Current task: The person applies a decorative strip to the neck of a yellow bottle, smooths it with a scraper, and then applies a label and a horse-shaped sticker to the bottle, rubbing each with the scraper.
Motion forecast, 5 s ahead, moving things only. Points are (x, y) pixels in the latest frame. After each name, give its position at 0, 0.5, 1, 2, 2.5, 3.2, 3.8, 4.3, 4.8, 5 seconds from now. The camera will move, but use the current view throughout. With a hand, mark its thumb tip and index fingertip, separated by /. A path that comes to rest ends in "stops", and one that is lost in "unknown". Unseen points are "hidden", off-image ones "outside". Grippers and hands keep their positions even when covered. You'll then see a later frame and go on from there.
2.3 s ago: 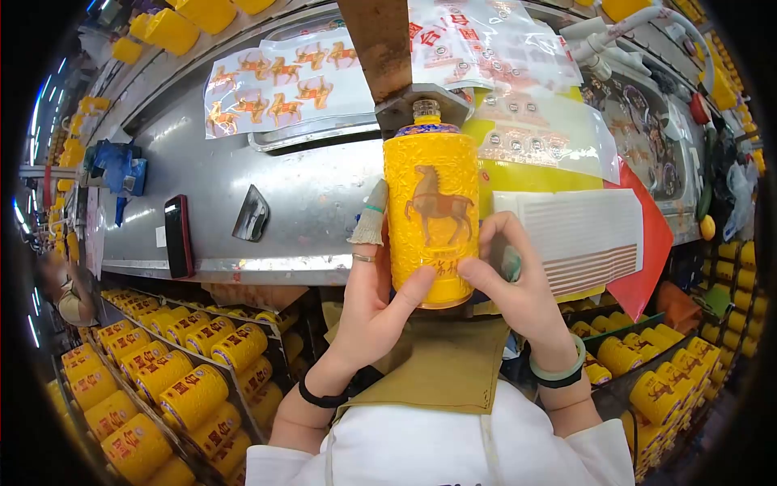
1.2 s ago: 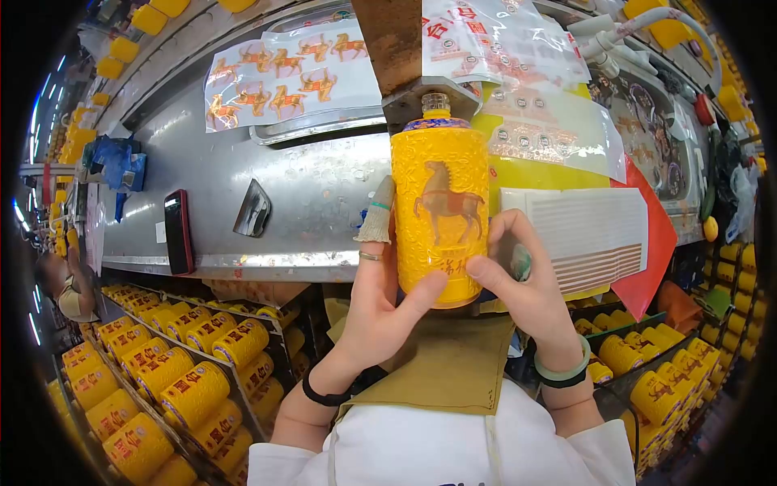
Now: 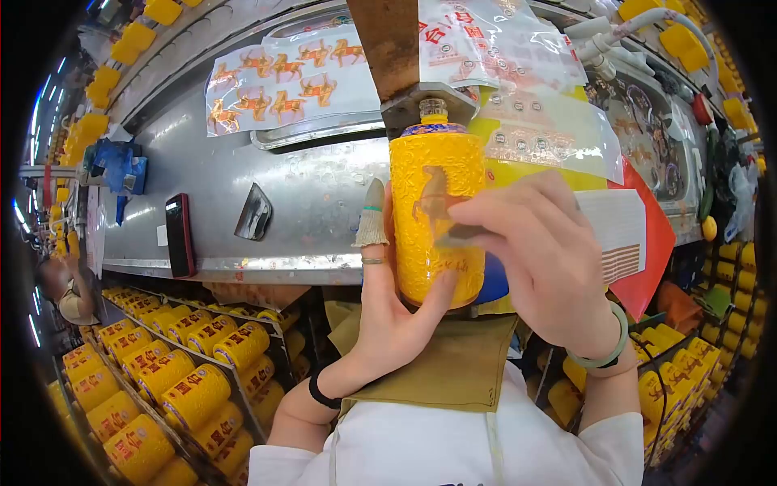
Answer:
green-edged black scraper: (467, 231) (487, 290) (473, 300) (516, 276) (534, 247) (524, 223) (444, 132) (525, 212) (536, 185) (525, 200)
left hand: (449, 272)/(385, 191) (439, 261)/(387, 178) (366, 250)/(385, 182) (440, 283)/(458, 252) (444, 293)/(413, 245) (475, 288)/(453, 203) (465, 292)/(386, 199) (453, 292)/(417, 212) (466, 298)/(423, 207) (468, 294)/(460, 220)
right hand: (481, 242)/(469, 219) (495, 275)/(497, 254) (477, 286)/(484, 268) (527, 257)/(531, 245) (547, 226)/(552, 212) (535, 213)/(534, 182) (468, 142)/(445, 98) (532, 198)/(535, 180) (554, 169)/(547, 145) (538, 183)/(536, 159)

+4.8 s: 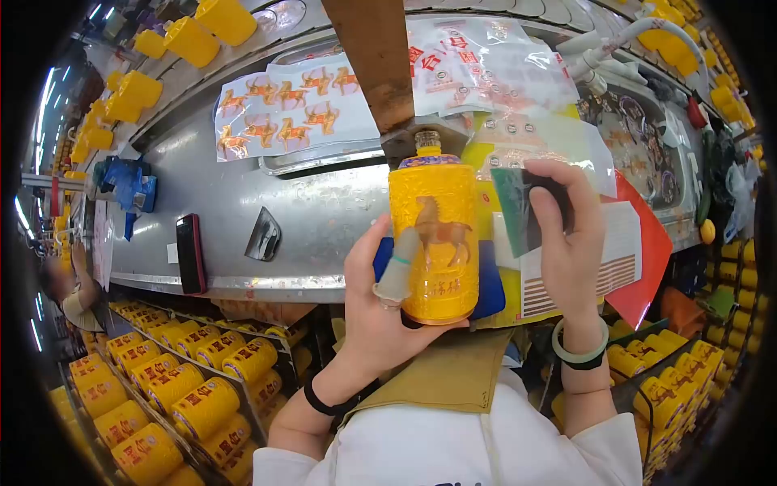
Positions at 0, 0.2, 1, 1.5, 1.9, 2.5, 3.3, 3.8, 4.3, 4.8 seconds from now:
green-edged black scraper: (522, 209) (512, 223) (486, 135) (483, 264) (515, 202) (539, 222) (455, 140) (489, 160) (487, 241) (518, 206)
left hand: (461, 314)/(419, 234) (463, 310)/(452, 244) (441, 304)/(400, 236) (432, 308)/(390, 240) (434, 310)/(393, 238) (443, 297)/(438, 280) (432, 312)/(390, 253) (426, 316)/(390, 247) (452, 315)/(416, 247) (444, 303)/(448, 259)
right hand: (539, 193)/(532, 171) (525, 207)/(522, 185) (494, 147)/(489, 112) (489, 307)/(477, 301) (514, 202)/(527, 172) (550, 212)/(562, 185) (467, 152)/(457, 126) (496, 167)/(490, 138) (495, 227)/(500, 203) (530, 204)/(534, 170)

